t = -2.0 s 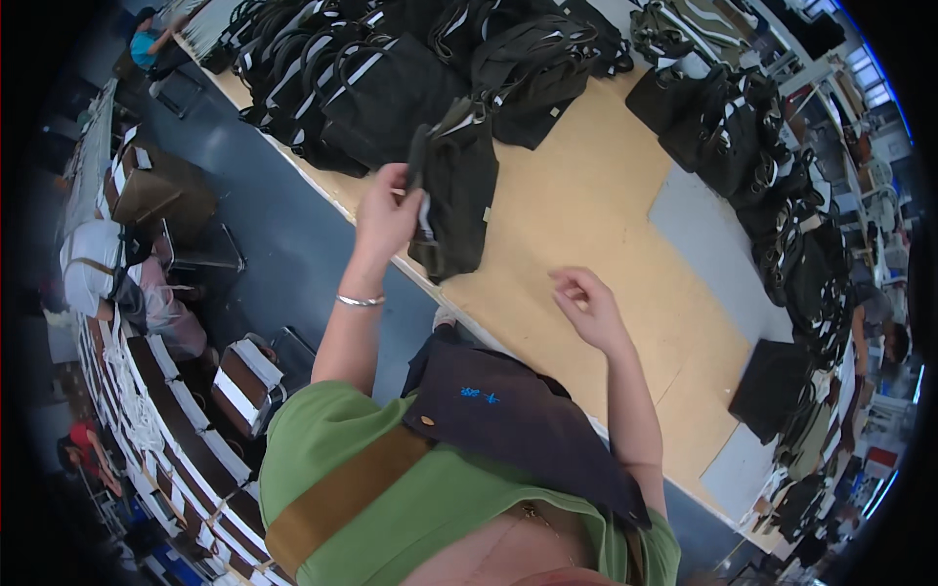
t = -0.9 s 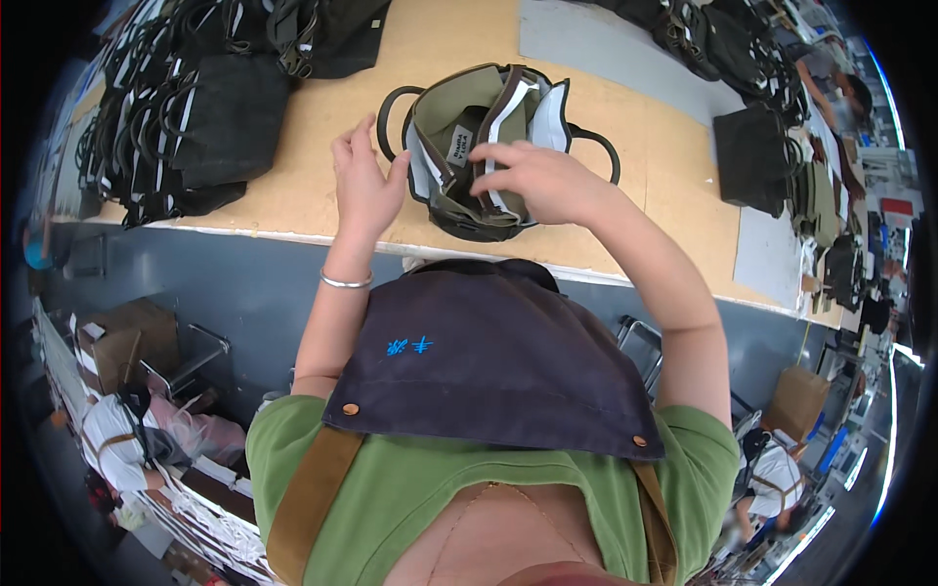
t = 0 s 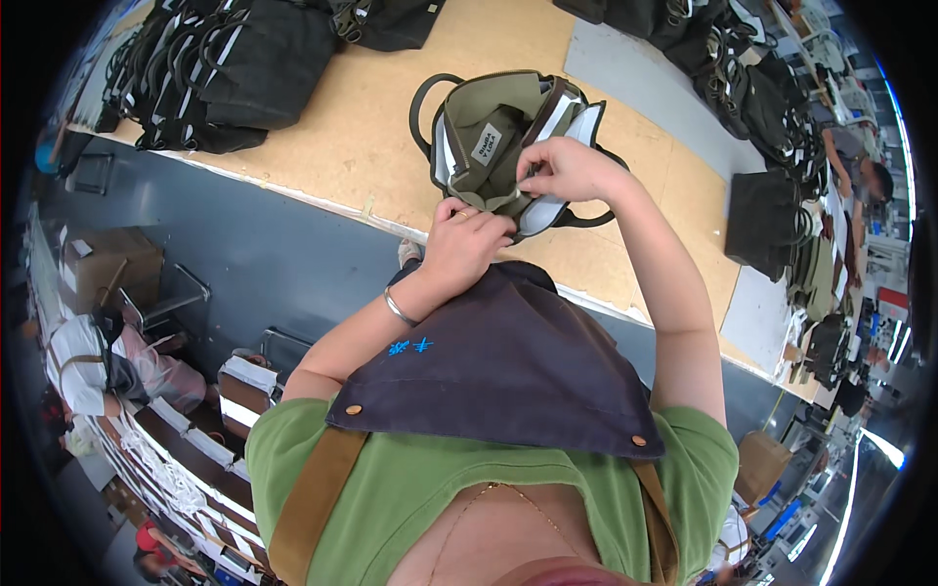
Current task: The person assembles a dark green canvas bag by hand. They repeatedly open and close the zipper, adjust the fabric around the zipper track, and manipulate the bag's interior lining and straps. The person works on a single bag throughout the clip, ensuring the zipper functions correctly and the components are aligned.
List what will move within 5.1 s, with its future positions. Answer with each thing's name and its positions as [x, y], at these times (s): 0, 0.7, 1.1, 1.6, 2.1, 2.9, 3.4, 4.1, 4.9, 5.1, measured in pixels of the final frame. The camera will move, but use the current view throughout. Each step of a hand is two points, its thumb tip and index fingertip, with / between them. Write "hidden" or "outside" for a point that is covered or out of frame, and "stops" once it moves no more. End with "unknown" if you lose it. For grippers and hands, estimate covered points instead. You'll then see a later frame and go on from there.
dark green canvas bag: [510, 151] [502, 173] [500, 182] [502, 185] [499, 181] [496, 182] [493, 183] [494, 182] [493, 179] [500, 176]
left hand: [507, 235]/[511, 225] [519, 193]/[512, 177] [524, 199]/[513, 186] [523, 200]/[511, 189] [526, 198]/[513, 188] [527, 198]/[511, 188] [524, 196]/[505, 189] [525, 205]/[509, 191] [516, 204]/[513, 189] [521, 203]/[517, 192]
right hand: [527, 190]/[525, 174] [551, 175]/[541, 164] [564, 179]/[542, 177] [572, 185]/[542, 185] [569, 186]/[542, 187] [552, 181]/[542, 184] [554, 182]/[540, 185] [553, 199]/[544, 194] [544, 194]/[537, 188] [543, 191]/[537, 183]

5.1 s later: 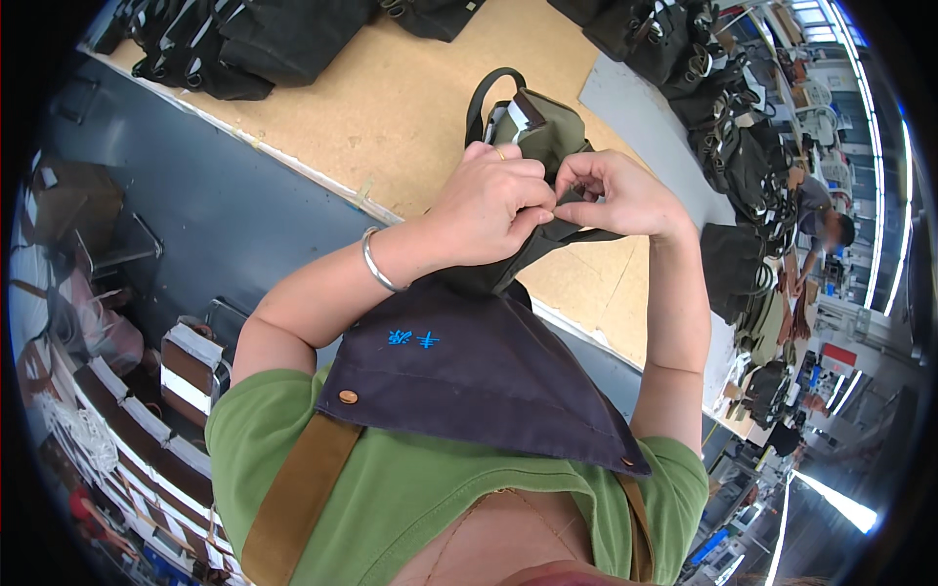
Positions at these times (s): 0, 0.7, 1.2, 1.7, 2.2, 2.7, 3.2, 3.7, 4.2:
left hand: [542, 220]/[542, 209] [559, 209]/[554, 197] [565, 197]/[550, 194] [562, 199]/[549, 196] [560, 202]/[548, 187] [556, 210]/[557, 199] [551, 199]/[552, 200] [546, 199]/[548, 202] [548, 211]/[544, 203]
right hand: [565, 213]/[559, 204] [582, 190]/[572, 180] [585, 191]/[576, 183] [585, 197]/[579, 186] [577, 195]/[571, 185] [583, 193]/[579, 183] [582, 192]/[581, 183] [576, 197]/[579, 186] [573, 194]/[574, 183]

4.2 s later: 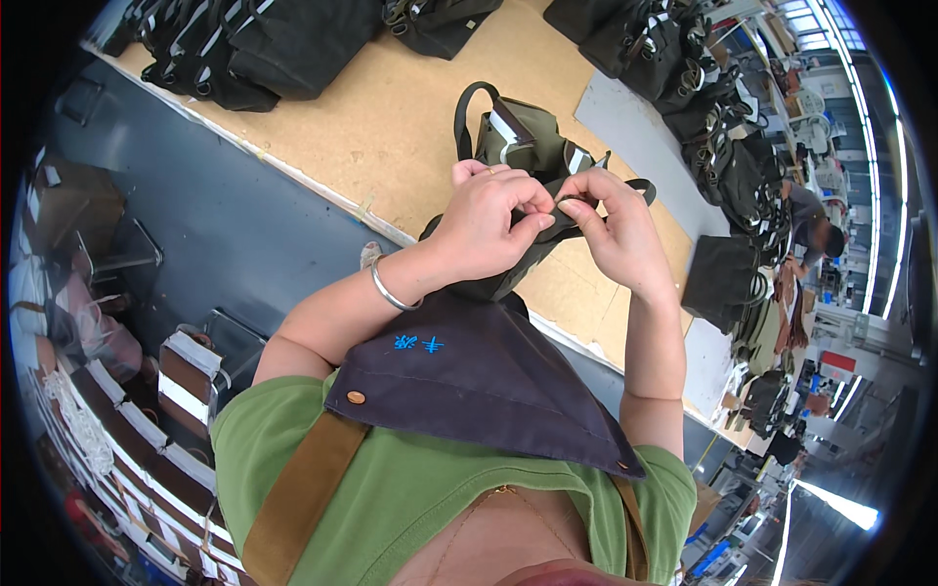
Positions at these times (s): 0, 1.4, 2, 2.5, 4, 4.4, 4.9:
dark green canvas bag: [522, 193] [537, 192] [526, 192] [553, 216] stops
left hand: [544, 223]/[540, 215] [524, 212]/[528, 202] [492, 259]/[501, 250] [539, 221]/[537, 209] [529, 220]/[528, 197] [525, 222]/[525, 200] [546, 207]/[541, 196]
right hand: [568, 206]/[568, 195] [593, 245]/[597, 239] [526, 239]/[524, 236] [561, 222]/[566, 222] [560, 235]/[552, 227] [549, 241]/[549, 237] [561, 222]/[558, 225]

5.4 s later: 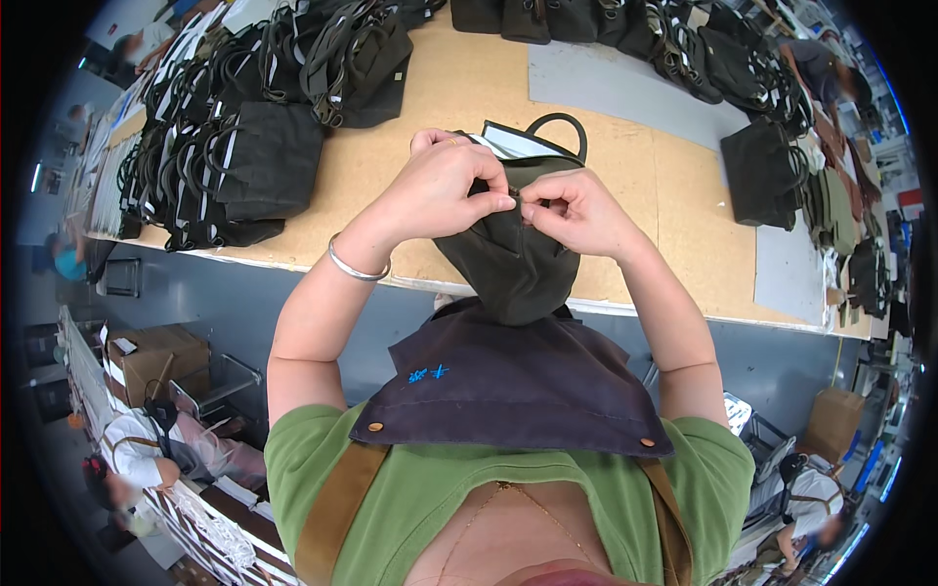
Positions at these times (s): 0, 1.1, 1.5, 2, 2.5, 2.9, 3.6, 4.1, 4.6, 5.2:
dark green canvas bag: [516, 220] [519, 222] [519, 221] [518, 218] [520, 221] [520, 224] [518, 225] [518, 228] [517, 232] [498, 184]
left hand: [504, 207]/[490, 201] [492, 210]/[500, 205] [496, 206]/[504, 203] [496, 207]/[506, 202] [505, 216]/[510, 211] [504, 223]/[504, 221] [508, 234]/[513, 214] [506, 232]/[505, 228] [510, 237]/[510, 236] [493, 248]/[502, 227]
right hand: [525, 214]/[526, 216] [514, 236]/[514, 225] [524, 224]/[516, 221] [529, 228]/[522, 225] [526, 236]/[527, 233] [555, 242]/[546, 208] [567, 230]/[549, 222] [564, 224]/[548, 220] [548, 236]/[540, 230] [556, 246]/[557, 236]

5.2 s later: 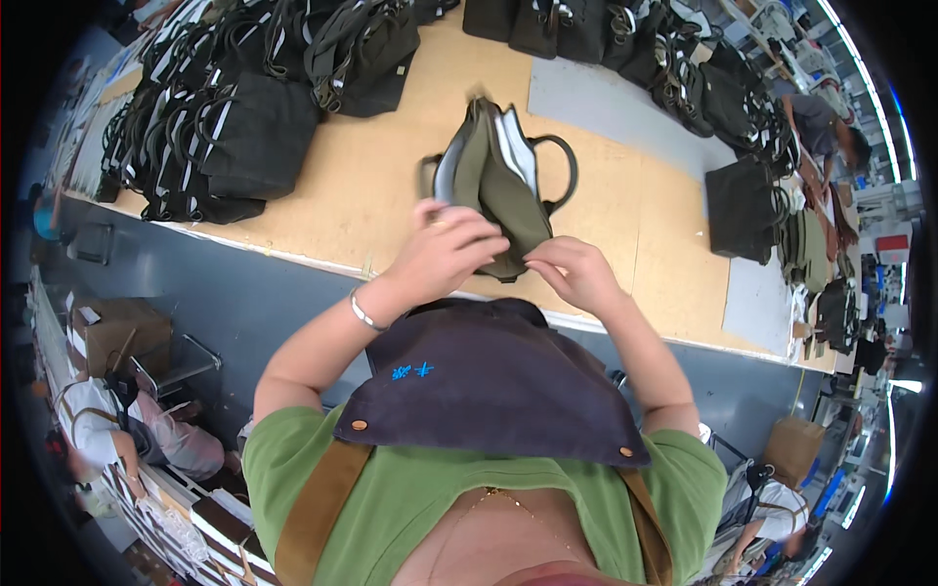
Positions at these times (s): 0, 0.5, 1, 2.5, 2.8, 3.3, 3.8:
dark green canvas bag: [494, 190] [500, 207] [505, 196] [502, 202] [499, 197] [499, 216] [489, 223]
left hand: [482, 253]/[494, 233] [501, 243]/[501, 200] [393, 170]/[404, 168] [476, 190]/[473, 179] [493, 272]/[499, 258] [507, 259]/[503, 249] [501, 249]/[491, 234]
right hand: [542, 258]/[544, 248] [528, 204]/[510, 179] [618, 223]/[601, 223] [520, 232]/[522, 229] [513, 211]/[513, 210] [526, 183]/[526, 190] [528, 224]/[515, 220]

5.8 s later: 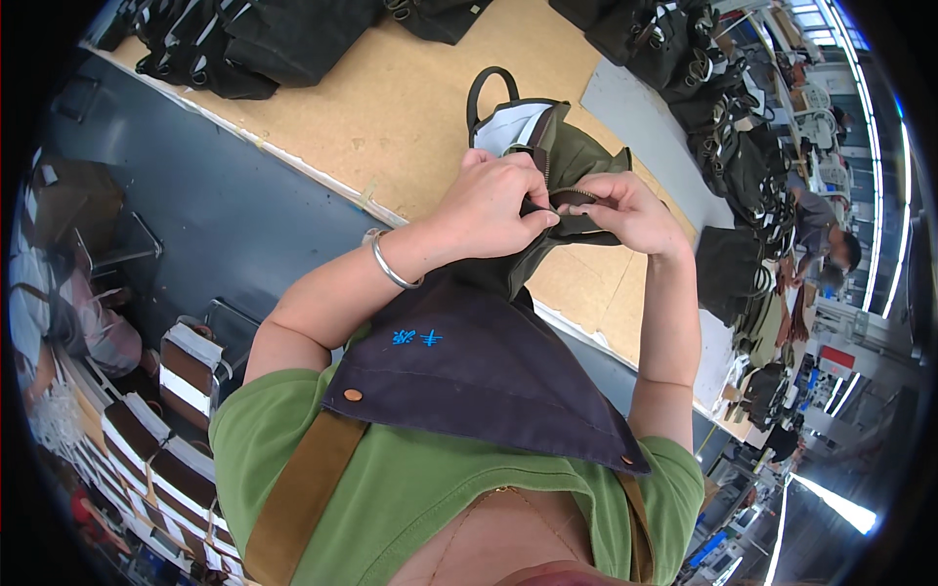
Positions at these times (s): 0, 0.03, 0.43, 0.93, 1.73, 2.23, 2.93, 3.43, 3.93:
left hand: [546, 225]/[533, 212] [546, 224]/[533, 212] [546, 223]/[531, 213] [539, 224]/[528, 209] [548, 195]/[548, 179] [552, 188]/[550, 183] [550, 190]/[549, 185] [547, 193]/[546, 192] [532, 201]/[537, 191]
right hand: [572, 211]/[581, 219] [573, 211]/[582, 220] [575, 211]/[568, 216] [568, 225]/[559, 214] [564, 218]/[572, 189] [576, 206]/[584, 199] [575, 200]/[583, 198] [572, 202]/[581, 201] [576, 200]/[589, 191]

